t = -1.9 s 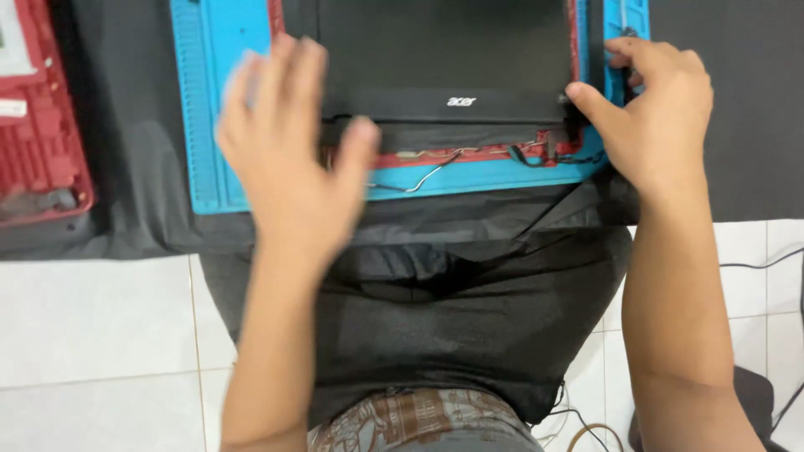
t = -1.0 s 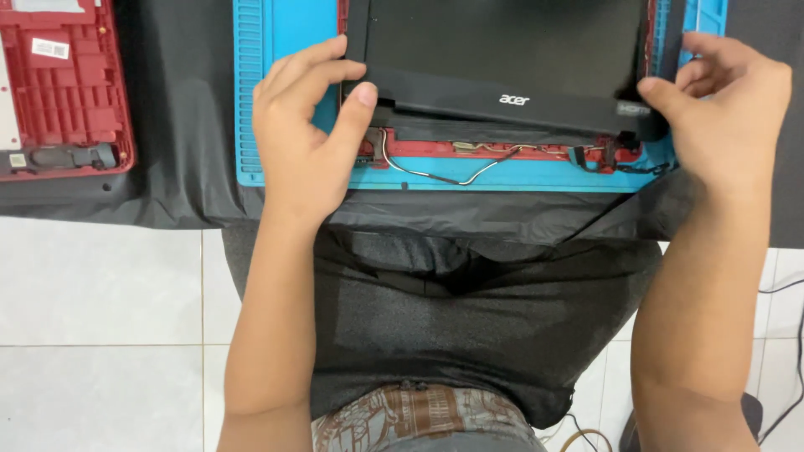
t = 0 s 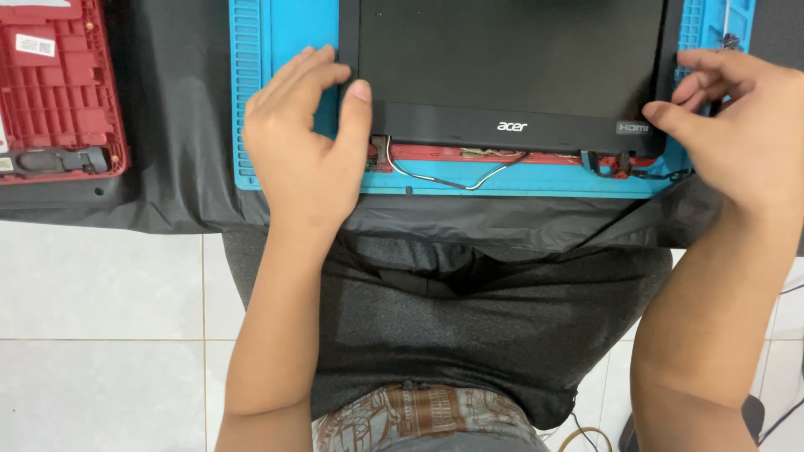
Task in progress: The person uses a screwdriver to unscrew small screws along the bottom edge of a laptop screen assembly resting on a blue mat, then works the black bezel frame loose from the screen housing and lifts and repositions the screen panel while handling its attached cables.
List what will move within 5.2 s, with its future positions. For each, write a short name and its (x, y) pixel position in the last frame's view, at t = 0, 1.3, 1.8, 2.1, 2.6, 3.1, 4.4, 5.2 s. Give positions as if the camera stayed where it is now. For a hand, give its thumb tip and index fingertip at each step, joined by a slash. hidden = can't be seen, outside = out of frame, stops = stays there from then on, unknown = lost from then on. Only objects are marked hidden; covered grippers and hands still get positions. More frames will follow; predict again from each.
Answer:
black Acer bezel frame: (511, 127) (523, 135) (519, 145) (518, 143) (511, 140) (505, 143) (501, 141) (507, 138)
left hand: (363, 91)/(346, 83) (349, 108)/(334, 62) (347, 122)/(339, 73) (363, 112)/(334, 80) (355, 114)/(349, 54) (485, 241)/(494, 185) (501, 232)/(482, 154) (419, 156)/(441, 117)
right hand: (655, 111)/(684, 68) (676, 119)/(716, 72) (674, 128)/(712, 81) (674, 135)/(708, 93) (610, 172)/(608, 149) (585, 185)/(594, 155) (564, 183)/(577, 156) (588, 168)/(595, 143)

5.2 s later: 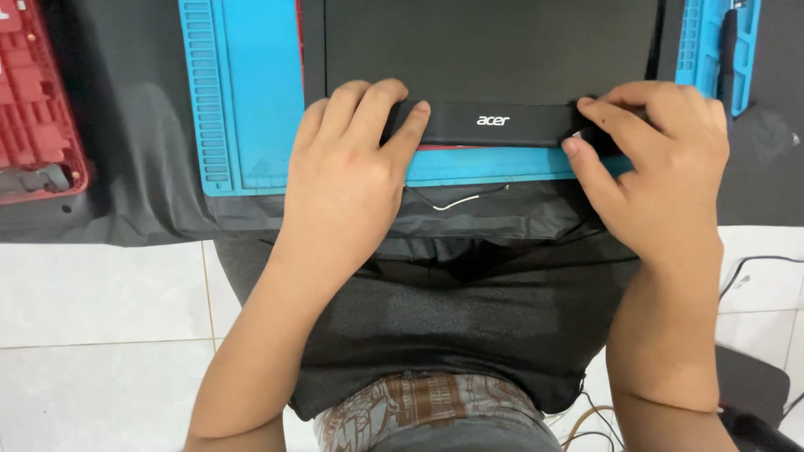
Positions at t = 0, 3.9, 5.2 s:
black Acer bezel frame: (492, 122) (370, 119) (725, 174)
black LCD screen panel: (487, 48) (359, 29) hidden
red screen housing with hinges and cables: (446, 147) (199, 1) (748, 149)
left hand: (397, 148)/(418, 104) (240, 37)/outside unknown
right hand: (583, 149)/(590, 121) outside (657, 133)/(745, 85)

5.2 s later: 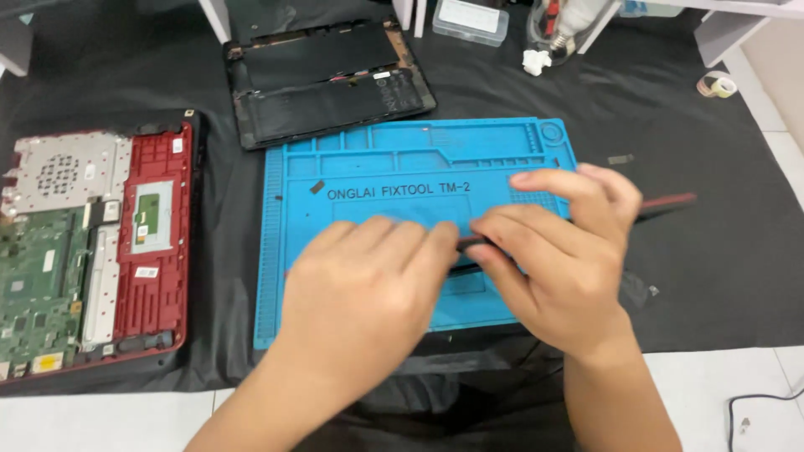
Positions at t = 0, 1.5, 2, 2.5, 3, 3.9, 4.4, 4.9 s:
black Acer bezel frame: (470, 246) (457, 218) (427, 211) (441, 263) (448, 262) (459, 243) (444, 249) (428, 260)
black LCD screen panel: hidden (447, 249) (420, 239) (431, 195) (432, 196) (442, 192) (424, 201) (418, 207)
red screen housing with hinges and cables: (470, 239) (457, 209) (422, 199) (441, 275) (448, 280) (464, 262) (453, 267) (396, 283)
left hand: (448, 265)/(439, 231) (417, 244)/(408, 223) (382, 261)/(299, 203) (351, 229)/(349, 222) (343, 228)/(347, 201) (344, 230)/(360, 204) (331, 233)/(342, 213) (344, 237)/(352, 215)
right hand: (466, 243)/(483, 226) (476, 240)/(498, 193) (505, 227)/(543, 183) (528, 189)/(624, 130) (524, 185)/(515, 165) (547, 179)/(530, 160) (559, 212)/(566, 177) (409, 284)/(404, 262)

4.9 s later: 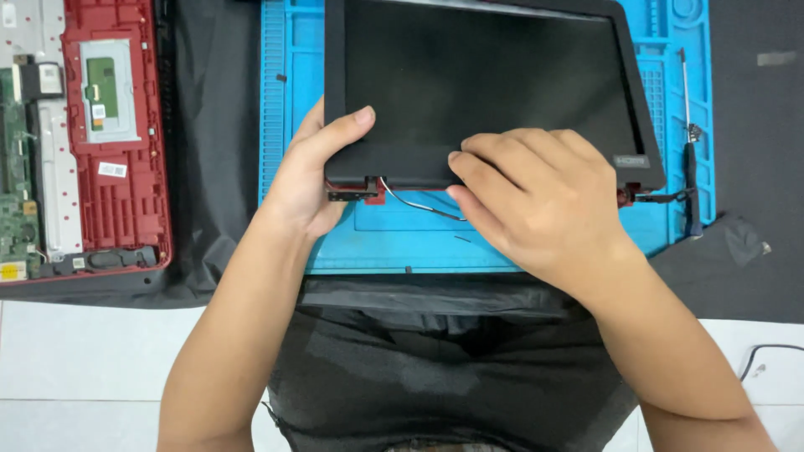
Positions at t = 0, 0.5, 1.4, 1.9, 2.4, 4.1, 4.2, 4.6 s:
black Acer bezel frame: (484, 161) (493, 158) (478, 160) (498, 150) (497, 162) hidden hidden (722, 95)
black LCD screen panel: (484, 75) (492, 68) (482, 67) (488, 63) (488, 63) (499, 93) (503, 99) (493, 100)
red screen housing with hinges and cables: (433, 188) (432, 179) (416, 183) (427, 176) (410, 192) (501, 190) (503, 194) (508, 197)
left hand: (365, 113)/(375, 81) (324, 83)/(394, 84) (329, 87)/(383, 83) (341, 99)/(379, 99) (374, 116)/(395, 102) (390, 147)/(363, 60) (406, 166)/(359, 43) (402, 202)/(393, 70)
right hand: (455, 192)/(456, 161) (446, 181)/(442, 125) (434, 191)/(429, 128) (447, 178)/(445, 129) (445, 190)/(453, 130) unknown

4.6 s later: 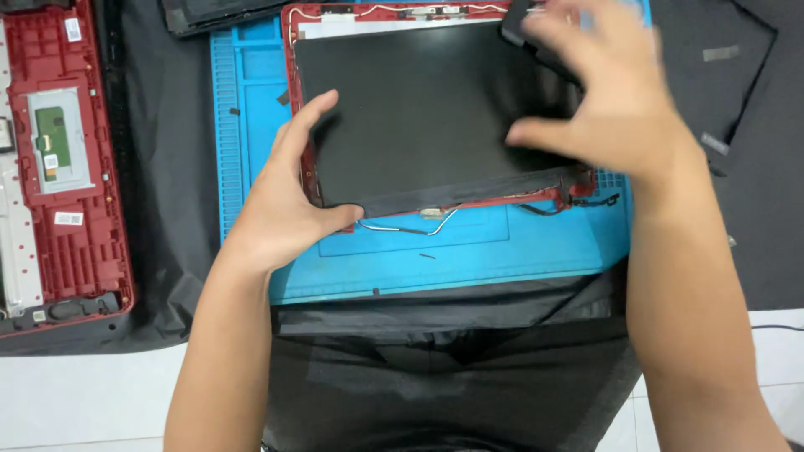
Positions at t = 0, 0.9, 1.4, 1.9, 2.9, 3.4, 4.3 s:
black LCD screen panel: (440, 113) (442, 98) (442, 108) (445, 121) (433, 128) (430, 126) (437, 135)
red screen housing with hinges and cables: (465, 205) (444, 192) (444, 195) (461, 213) (449, 221) (448, 218) (451, 227)
left hand: (363, 218)/(338, 93) (308, 135)/(315, 86) (314, 146)/(306, 110) (324, 137)/(325, 134) (337, 142)/(330, 117) (338, 147)/(329, 116) (322, 133)/(329, 104)
right hand: (529, 115)/(551, 17) (483, 169)/(480, 137) (470, 188)/(474, 138) (506, 67)/(510, 20) (416, 63)/(448, 39) (408, 69)/(408, 41) (396, 83)/(413, 49)

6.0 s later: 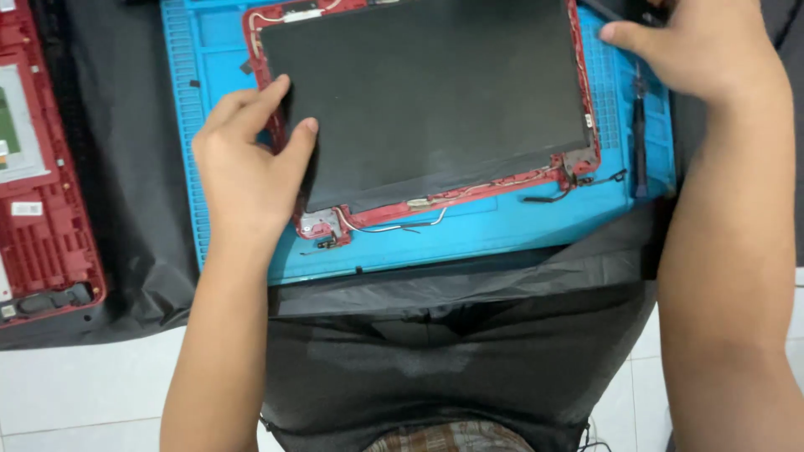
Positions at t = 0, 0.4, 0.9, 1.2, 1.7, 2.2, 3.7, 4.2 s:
black Acer bezel frame: (622, 13) (562, 70) (451, 177) (448, 179) (445, 185) (447, 188) (443, 188) (430, 191)
left hand: (310, 129)/(283, 80) (312, 135)/(292, 84) (283, 122)/(250, 79) (277, 141)/(262, 84) (280, 141)/(272, 96) (267, 129)/(201, 51) (289, 130)/(248, 94) unknown
right hand: (619, 35)/(652, 11) (678, 25)/(686, 5) (450, 217)/(426, 166) (530, 67)/(539, 30) (553, 40)/(586, 43) (586, 39)/(604, 42) (566, 22)/(576, 38) (561, 31)/(578, 19)

